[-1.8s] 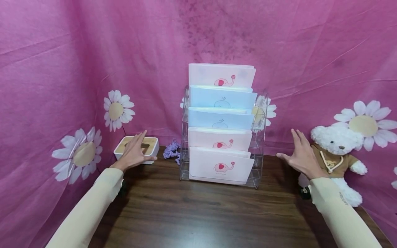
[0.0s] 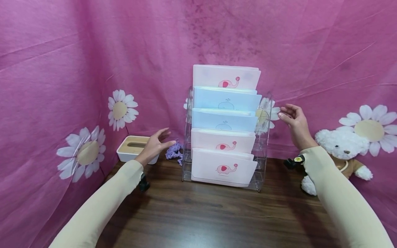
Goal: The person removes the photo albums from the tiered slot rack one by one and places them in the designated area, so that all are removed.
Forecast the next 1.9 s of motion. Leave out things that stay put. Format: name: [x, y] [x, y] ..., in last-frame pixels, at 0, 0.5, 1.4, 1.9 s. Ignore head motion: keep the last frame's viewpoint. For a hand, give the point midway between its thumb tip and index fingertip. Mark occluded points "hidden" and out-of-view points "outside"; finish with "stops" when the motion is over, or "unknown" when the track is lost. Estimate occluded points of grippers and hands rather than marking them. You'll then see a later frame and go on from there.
left hand: [175, 135] [184, 131] [189, 128] [190, 130]
right hand: [289, 108] [288, 95] [273, 75] [262, 70]

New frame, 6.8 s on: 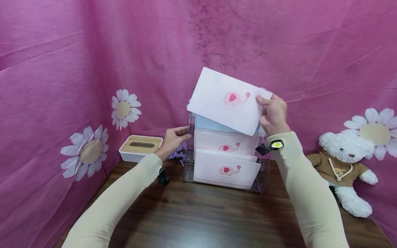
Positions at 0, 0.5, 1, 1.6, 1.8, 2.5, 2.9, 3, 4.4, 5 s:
pink elephant photo album: [228, 101] [221, 121] [221, 136] [216, 162] [212, 171] [203, 189] [195, 195] [194, 195] [189, 204] [188, 206]
right hand: [263, 91] [252, 109] [252, 124] [244, 148] [240, 156] [227, 173] [220, 178] [219, 179] [216, 190] [215, 194]

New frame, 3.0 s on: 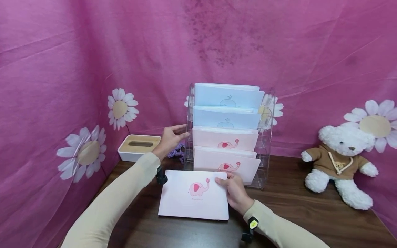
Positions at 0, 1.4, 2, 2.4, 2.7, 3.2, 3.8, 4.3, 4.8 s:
pink elephant photo album: [194, 194] [189, 202] stops
right hand: [219, 177] [216, 187] [215, 192] [216, 193] [217, 192] [220, 190] [226, 173] [237, 151] [252, 122]

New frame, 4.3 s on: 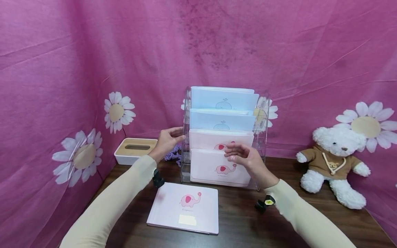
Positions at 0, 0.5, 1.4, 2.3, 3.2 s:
right hand: [233, 153] [247, 123] [255, 86] [245, 96] [248, 89]

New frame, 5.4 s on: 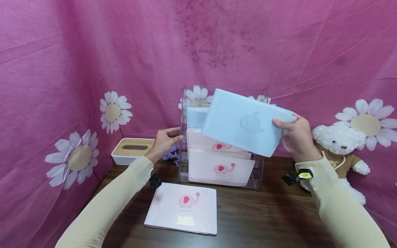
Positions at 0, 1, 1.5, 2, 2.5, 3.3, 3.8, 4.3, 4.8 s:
blue whale photo album: [247, 123] [245, 169] [252, 185] [258, 194] [255, 205] [252, 209] [247, 210] stops
right hand: [280, 114] [273, 155] [278, 169] [282, 177] [273, 188] [271, 196] [266, 195] [268, 191] [276, 164]

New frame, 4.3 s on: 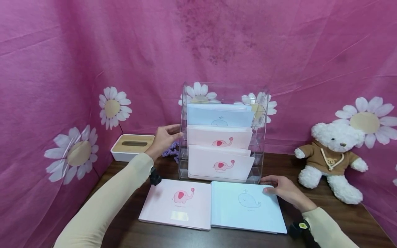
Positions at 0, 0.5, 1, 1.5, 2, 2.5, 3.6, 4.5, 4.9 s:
right hand: [268, 188] [276, 161] [286, 127] [278, 106] [257, 100] [243, 102] [241, 109] [244, 106] [248, 102]

